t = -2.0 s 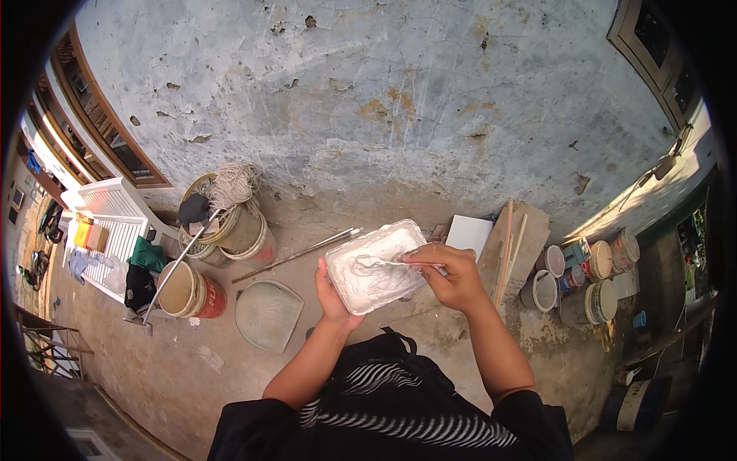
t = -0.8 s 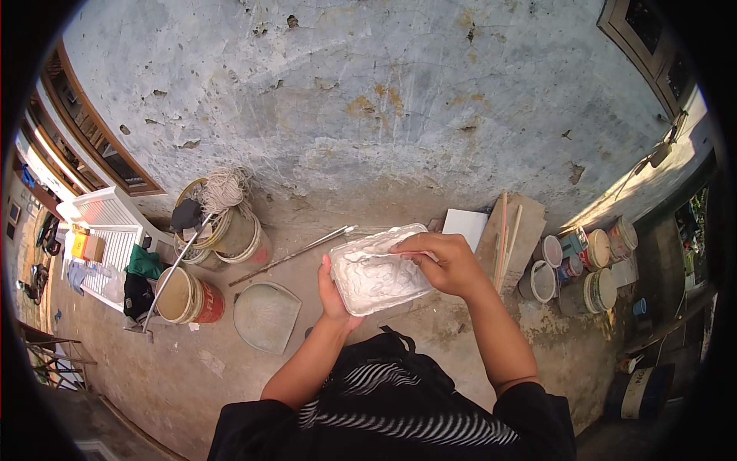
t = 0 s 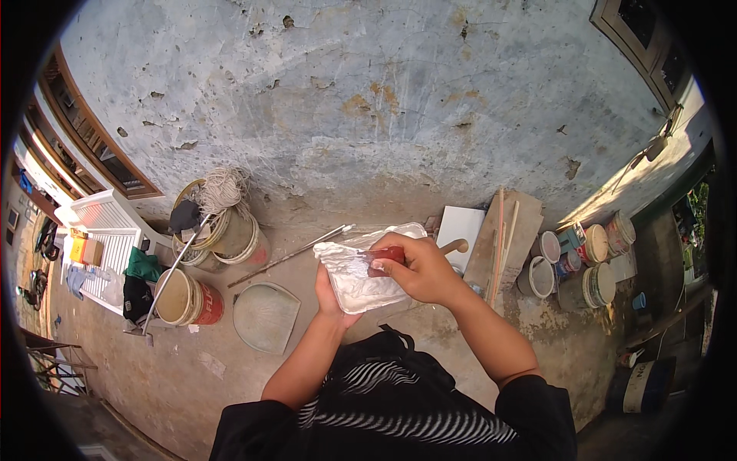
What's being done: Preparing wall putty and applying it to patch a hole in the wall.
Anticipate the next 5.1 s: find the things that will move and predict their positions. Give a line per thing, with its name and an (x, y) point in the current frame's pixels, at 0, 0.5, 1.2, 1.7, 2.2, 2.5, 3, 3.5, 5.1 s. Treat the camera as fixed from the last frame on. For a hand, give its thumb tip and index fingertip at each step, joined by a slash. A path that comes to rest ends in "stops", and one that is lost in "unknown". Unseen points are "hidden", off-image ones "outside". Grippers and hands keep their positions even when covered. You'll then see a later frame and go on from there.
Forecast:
rectangular plastic tub of white putty: (371, 273) (370, 261) (366, 264) (364, 268) (365, 259) (358, 253) (342, 209) (329, 173) (293, 129)
red plastic putty scraper: (366, 258) (406, 245) (400, 249) (400, 236) (398, 228) (391, 226) (355, 198) (350, 185) (301, 130)
left hand: (318, 252)/(363, 241) (309, 248)/(356, 233) (321, 256)/(361, 238) (320, 260)/(358, 241) (309, 253)/(351, 235) (300, 248)/(343, 230) (289, 197)/(332, 188) (283, 151)/(329, 152) (259, 140)/(287, 121)
right hand: (380, 263)/(375, 256) (418, 251)/(414, 244) (406, 245)/(404, 241) (407, 233)/(404, 227) (407, 242)/(403, 234) (406, 238)/(398, 228) (378, 206)/(364, 192) (362, 207)/(346, 191) (296, 154)/(294, 145)

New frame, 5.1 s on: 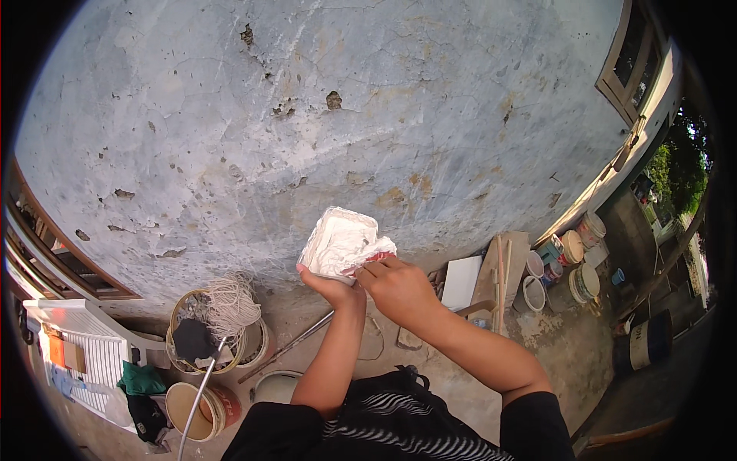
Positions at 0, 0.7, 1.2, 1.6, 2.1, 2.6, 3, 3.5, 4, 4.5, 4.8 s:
rectangular plastic tub of white putty: (339, 244) (325, 244) (340, 250) (336, 248) (345, 252) (348, 259) (351, 260) (350, 253) (346, 251) (375, 263) (368, 267)
red plastic putty scraper: (371, 258) (371, 257) (398, 211) (387, 234) (389, 266) (419, 266) (388, 237) (404, 261) (430, 260) (415, 215) (401, 240)
left hand: (299, 264)/(325, 233) (284, 268)/(302, 237) (295, 265)/(321, 240) (293, 263)/(319, 235) (298, 265)/(323, 240) (297, 270)/(329, 245) (302, 267)/(338, 242) (300, 268)/(328, 240) (296, 265)/(326, 240) (317, 263)/(351, 242) (314, 265)/(352, 246)
right hand: (375, 289)/(367, 277) (389, 275)/(376, 265) (414, 203)/(410, 197) (402, 224)/(403, 222) (399, 250)/(401, 247) (421, 252)/(418, 254) (409, 249)/(393, 233) (411, 288)/(391, 275) (441, 284)/(422, 275) (427, 217)/(427, 208) (413, 247)/(417, 238)

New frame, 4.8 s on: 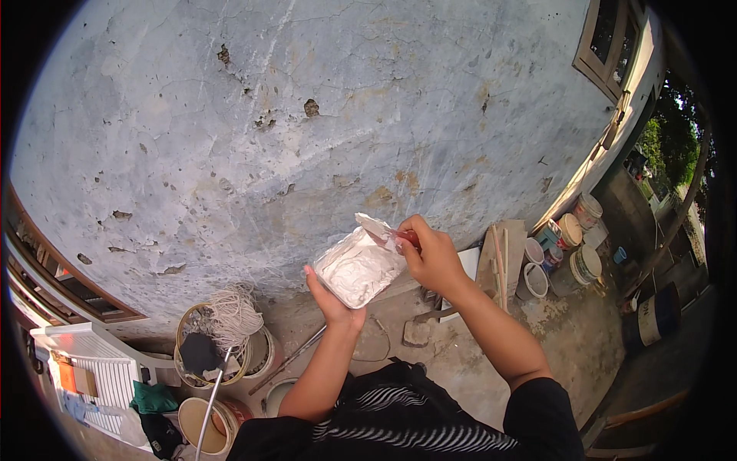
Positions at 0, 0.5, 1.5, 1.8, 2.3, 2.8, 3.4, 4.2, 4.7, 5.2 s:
rectangular plastic tub of white putty: (360, 265) (361, 267) (364, 276) (368, 266) (382, 261) (406, 259) (424, 265) (417, 268) (418, 268) (423, 270)
red plastic putty scraper: (388, 235) (400, 237) (367, 263) (405, 227) (420, 219) (434, 233) (442, 251) (443, 232) (443, 244) (441, 249)
left hand: (307, 267)/(343, 247) (310, 268)/(343, 248) (317, 269)/(353, 251) (312, 265)/(352, 246) (328, 266)/(360, 244) (361, 263)/(386, 240) (383, 263)/(407, 242) (372, 273)/(398, 247) (379, 274)/(400, 251) (384, 271)/(405, 249)
right hand: (401, 240)/(403, 232) (416, 239)/(420, 227) (387, 264)/(390, 251) (418, 234)/(424, 224) (427, 231)/(433, 223) (445, 240)/(448, 230) (452, 250)/(448, 242) (456, 229)/(454, 223) (455, 240)/(453, 236) (457, 246)/(454, 239)

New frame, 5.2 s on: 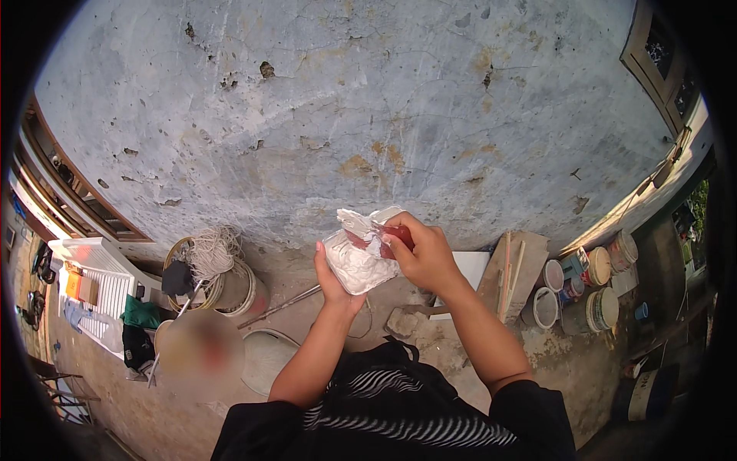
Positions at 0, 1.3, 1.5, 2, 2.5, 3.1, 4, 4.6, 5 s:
red plastic putty scraper: (372, 234) (375, 239) (380, 234) (376, 246) (372, 240) (373, 247) (413, 214) (414, 204) (377, 242)
right hand: (393, 235)/(394, 227) (392, 245)/(394, 239) (394, 241)/(396, 234) (394, 248)/(395, 239) (391, 244)/(392, 238) (394, 250)/(394, 242) (423, 220)/(426, 213) (425, 211)/(427, 203) (402, 244)/(403, 236)

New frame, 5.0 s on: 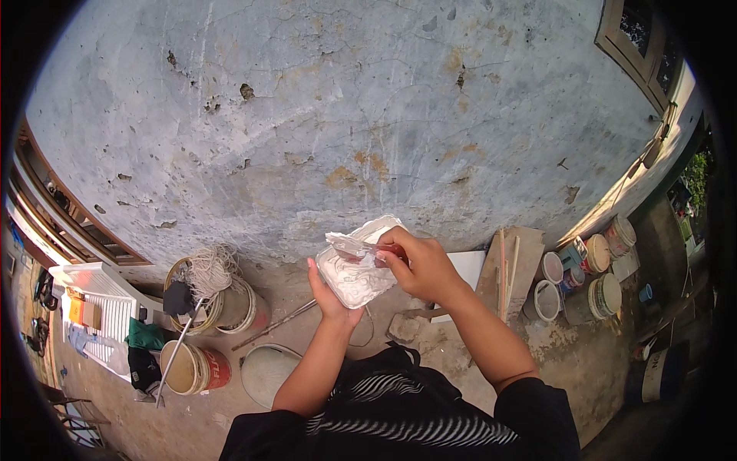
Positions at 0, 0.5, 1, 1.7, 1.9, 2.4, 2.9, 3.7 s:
rectangular plastic tub of white putty: (360, 264) (362, 269) (374, 283) (362, 260) (359, 262) (356, 266) (356, 265) (364, 265)
red plastic putty scraper: (363, 249) (361, 244) (353, 258) (359, 254) (376, 234) (359, 251) (365, 248) (362, 260)
left hand: (305, 259)/(347, 239) (314, 260)/(350, 243) (327, 256)/(361, 245) (313, 253)/(347, 235) (313, 254)/(349, 235) (313, 257)/(346, 239) (310, 260)/(344, 240) (316, 261)/(351, 244)
right hand: (387, 249)/(387, 241) (378, 252)/(380, 244) (369, 254)/(369, 246) (378, 248)/(382, 239) (388, 236)/(392, 228) (375, 251)/(378, 241) (387, 254)/(389, 245) (378, 267)/(381, 256)

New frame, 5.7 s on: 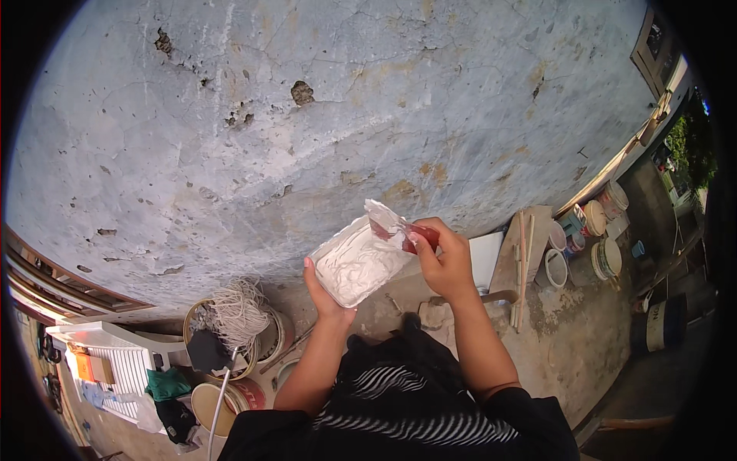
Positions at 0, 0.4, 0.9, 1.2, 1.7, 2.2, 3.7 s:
rectangular plastic tub of white putty: (360, 259) (357, 256) (354, 253) (351, 258) (354, 254) (352, 245) (344, 247)
red plastic putty scraper: (400, 229) (375, 229) (394, 211) (369, 236) (362, 236) (399, 210) (362, 222)
right hand: (405, 243)/(403, 237) (391, 235)/(388, 230) (408, 217)/(407, 212) (388, 241)/(387, 235) (383, 240)/(382, 234) (412, 210)/(414, 208) (380, 228)/(380, 224)

